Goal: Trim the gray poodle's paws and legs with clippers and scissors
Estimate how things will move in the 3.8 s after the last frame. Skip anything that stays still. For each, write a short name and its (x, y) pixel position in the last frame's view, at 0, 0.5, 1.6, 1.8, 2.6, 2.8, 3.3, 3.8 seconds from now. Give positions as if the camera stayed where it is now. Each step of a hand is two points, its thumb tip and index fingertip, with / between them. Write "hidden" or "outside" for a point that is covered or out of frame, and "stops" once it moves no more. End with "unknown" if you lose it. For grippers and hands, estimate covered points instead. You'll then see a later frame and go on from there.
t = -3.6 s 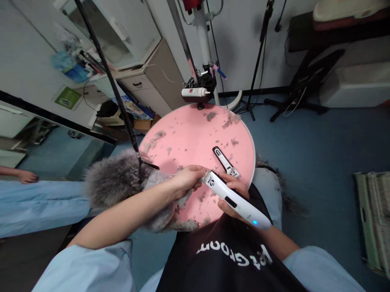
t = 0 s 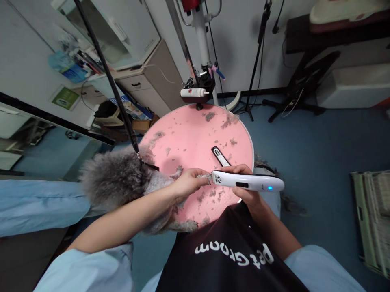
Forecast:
white electric clipper with blue light: (249, 182) (242, 186) (242, 177) (240, 192) (249, 176) (249, 181) (242, 176) (236, 168)
left hand: (211, 180)/(211, 180) (209, 184)/(209, 183) (208, 181)/(211, 178) (206, 177)/(211, 176) (208, 181)/(208, 177) (210, 181)/(209, 178) (207, 188)/(208, 184) (203, 190)/(203, 180)
right hand: (232, 190)/(233, 174) (227, 194)/(227, 178) (228, 179)/(228, 172) (221, 193)/(224, 178) (231, 185)/(236, 170) (229, 188)/(236, 174) (225, 187)/(229, 173) (224, 176)/(222, 167)

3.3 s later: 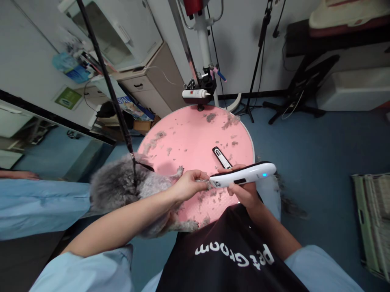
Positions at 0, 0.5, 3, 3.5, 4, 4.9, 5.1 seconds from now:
white electric clipper with blue light: (243, 175) (237, 167) (260, 180) (248, 179) (258, 178) (248, 191) (203, 211)
gray poodle: (146, 192) (150, 188) hidden (171, 181) (172, 174) (174, 184) (169, 192)
right hand: (226, 186)/(230, 172) (225, 175)/(223, 166) (244, 186)/(247, 174) (236, 187)/(234, 174) (241, 183)/(248, 172) (231, 202)/(230, 192) (212, 208)/(205, 201)

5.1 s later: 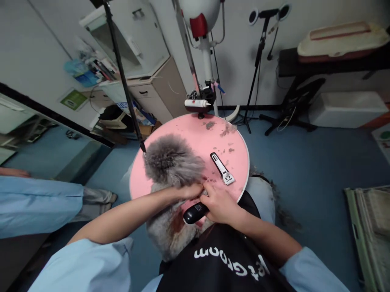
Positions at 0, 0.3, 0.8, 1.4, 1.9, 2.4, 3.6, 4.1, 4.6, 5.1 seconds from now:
white electric clipper with blue light: (198, 212) (199, 209) (238, 197) (208, 230) (209, 219) (205, 205) (236, 183) (245, 189) (239, 188) (229, 171)
gray poodle: (168, 191) (161, 199) (160, 201) (158, 202) (160, 199) (158, 199) (160, 204) stops
right hand: (207, 209)/(201, 202) (204, 212)/(204, 207) (226, 200)/(223, 193) (204, 214)/(200, 215) (207, 205)/(200, 204) (208, 195)/(202, 191) (221, 184)/(227, 177) (225, 185)/(234, 180) (221, 186)/(229, 179) (217, 181)/(217, 174)

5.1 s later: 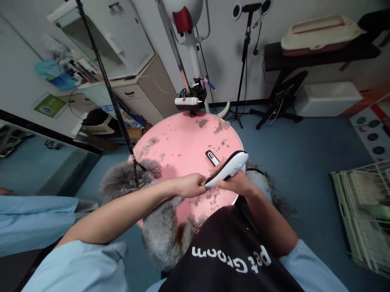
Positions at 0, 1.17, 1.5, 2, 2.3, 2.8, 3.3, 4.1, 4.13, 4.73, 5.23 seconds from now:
white electric clipper with blue light: (227, 169) (238, 183) (240, 183) (239, 188) (234, 181) (234, 207) (237, 211) (225, 213) (223, 213) (240, 177) (231, 169)
gray poodle: (157, 211) (156, 211) (157, 211) (159, 213) (157, 212) (156, 213) (156, 213) (157, 214) (157, 214) (157, 209) (155, 177)
left hand: (205, 189)/(202, 191) (205, 172)/(202, 183) (206, 171)/(204, 182) (207, 172)/(204, 182) (204, 172)/(202, 182) (204, 173)/(202, 183) (204, 174)/(203, 185) (204, 183)/(200, 187) (205, 183)/(200, 186) (196, 165)/(192, 171) (145, 133)/(145, 132)
right hand: (216, 179)/(215, 172) (225, 183)/(228, 175) (224, 185)/(230, 176) (219, 188)/(229, 178) (227, 185)/(224, 175) (217, 200)/(223, 191) (215, 201)/(219, 191) (218, 201)/(209, 200) (217, 200)/(208, 199) (226, 179)/(228, 174) (235, 163)/(228, 169)

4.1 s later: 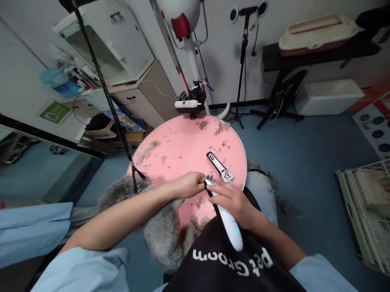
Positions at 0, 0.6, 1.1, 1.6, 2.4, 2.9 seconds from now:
white electric clipper with blue light: (224, 215) (241, 178) (233, 170) (214, 145) (210, 153) (210, 153)
gray poodle: (158, 217) (158, 211) (157, 180) (141, 168) (133, 162) (119, 150)
left hand: (206, 185)/(201, 188) (197, 167)/(192, 173) (146, 137)/(146, 136) (157, 186)/(164, 182) (168, 171)/(164, 166) (103, 142)/(113, 140)
right hand: (218, 202)/(209, 201) (227, 181)/(228, 175) (235, 164)/(229, 170) (212, 152)/(214, 145) (204, 180)/(206, 183) (185, 191)/(184, 178)

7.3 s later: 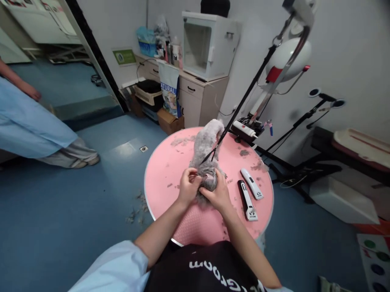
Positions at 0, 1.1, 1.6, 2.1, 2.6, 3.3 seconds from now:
left hand: (198, 174)/(196, 173) (202, 176)/(204, 177) (195, 171)/(197, 173) (205, 179)/(210, 175) (190, 165)/(186, 163) (199, 182)/(199, 170)
right hand: (204, 188)/(215, 169) (201, 188)/(213, 173) (201, 192)/(212, 174) (235, 180)/(238, 168) (200, 184)/(199, 173) (203, 175)/(202, 178)

